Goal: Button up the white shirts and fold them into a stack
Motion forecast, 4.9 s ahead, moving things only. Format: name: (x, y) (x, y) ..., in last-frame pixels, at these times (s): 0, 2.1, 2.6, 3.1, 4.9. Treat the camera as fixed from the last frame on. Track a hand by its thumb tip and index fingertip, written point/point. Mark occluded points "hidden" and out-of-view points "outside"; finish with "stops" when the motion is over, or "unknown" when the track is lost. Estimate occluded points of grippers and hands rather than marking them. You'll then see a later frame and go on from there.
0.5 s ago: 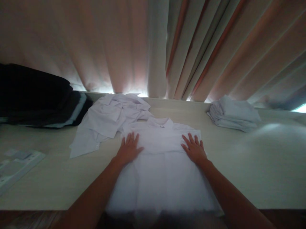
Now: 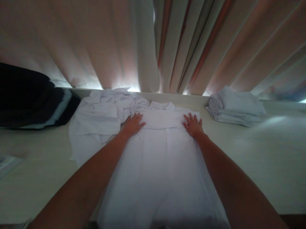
white button-up shirt: (162, 159) hidden hidden outside (143, 197)

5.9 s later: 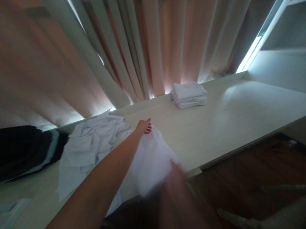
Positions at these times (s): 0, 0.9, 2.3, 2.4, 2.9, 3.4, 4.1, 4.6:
white button-up shirt: (153, 159) (144, 156) (145, 159) (146, 159) (148, 164) (153, 171) (144, 149) (146, 150)
left hand: (152, 122)/(151, 124) (134, 143)/(137, 138) (141, 203)/(146, 183) (138, 201)/(145, 183) (130, 180)/(139, 164) (137, 191)/(143, 179) (132, 148)/(132, 158) (143, 149)/(144, 141)

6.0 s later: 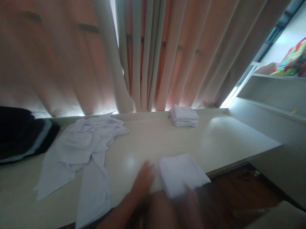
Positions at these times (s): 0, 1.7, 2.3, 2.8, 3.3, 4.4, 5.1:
white button-up shirt: (182, 174) (188, 110) stops
white button-up shirt: (84, 145) (84, 145) (86, 143) (74, 131) (108, 159) hidden hidden
right hand: (185, 184)/(185, 184) (171, 110)/(174, 108) (107, 123)/(107, 115) (108, 100)/(110, 100) (155, 70)/(156, 69) unknown

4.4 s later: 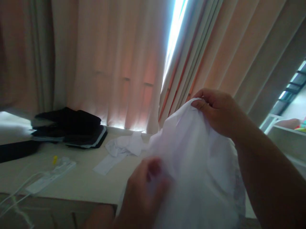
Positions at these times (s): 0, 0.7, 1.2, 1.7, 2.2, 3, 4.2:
white button-up shirt: (194, 169) (165, 202) (138, 208) (145, 211) (143, 206) (142, 190) (139, 215)
left hand: (163, 174)/(158, 167) (112, 162)/(111, 165) (103, 161)/(98, 171) (103, 157)/(101, 160) (100, 154)/(99, 157) unknown
right hand: (193, 101)/(193, 106) (188, 155)/(186, 145) (173, 165)/(169, 167) (185, 175)/(185, 173) (187, 161)/(189, 166) (180, 161)/(180, 161) (148, 186)/(148, 186)

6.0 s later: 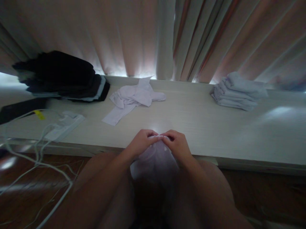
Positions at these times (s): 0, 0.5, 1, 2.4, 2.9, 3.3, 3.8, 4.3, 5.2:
white button-up shirt: (155, 162) (155, 162) (157, 162) (160, 164) (161, 164) (161, 163) (154, 153) (154, 139) (155, 140)
left hand: (162, 137)/(160, 140) (160, 137)/(160, 143) (162, 135)/(161, 141) (168, 149)/(165, 150) (166, 148)/(163, 151) (165, 143)/(162, 148) (157, 123)/(154, 129) (167, 88)/(164, 90) (154, 118)/(152, 122)
right hand: (161, 137)/(159, 136) (163, 141)/(162, 139) (166, 139)/(164, 138) (169, 143)/(176, 141) (170, 145)/(174, 142) (171, 143)/(177, 140) (170, 139)/(174, 141) (168, 116)/(166, 118) (163, 118)/(163, 117)

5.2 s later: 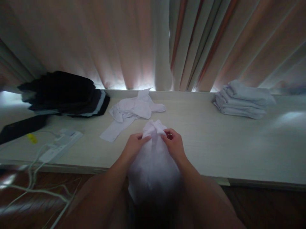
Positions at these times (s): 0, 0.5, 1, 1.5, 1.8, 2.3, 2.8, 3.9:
white button-up shirt: (154, 162) (150, 162) (150, 166) (151, 165) (151, 165) (150, 166) (149, 167) (149, 169)
left hand: (152, 136)/(151, 139) (152, 140)/(148, 145) (154, 143)/(148, 149) (154, 148)/(149, 152) (155, 148)/(149, 152) (155, 148)/(149, 152) (156, 147)/(152, 151) (152, 145)/(149, 152)
right hand: (162, 135)/(162, 134) (155, 140)/(155, 140) (155, 146)/(154, 141) (156, 147)/(156, 150) (158, 145)/(157, 148) (157, 150)/(156, 146) (157, 148)/(154, 146) (153, 146)/(153, 145)

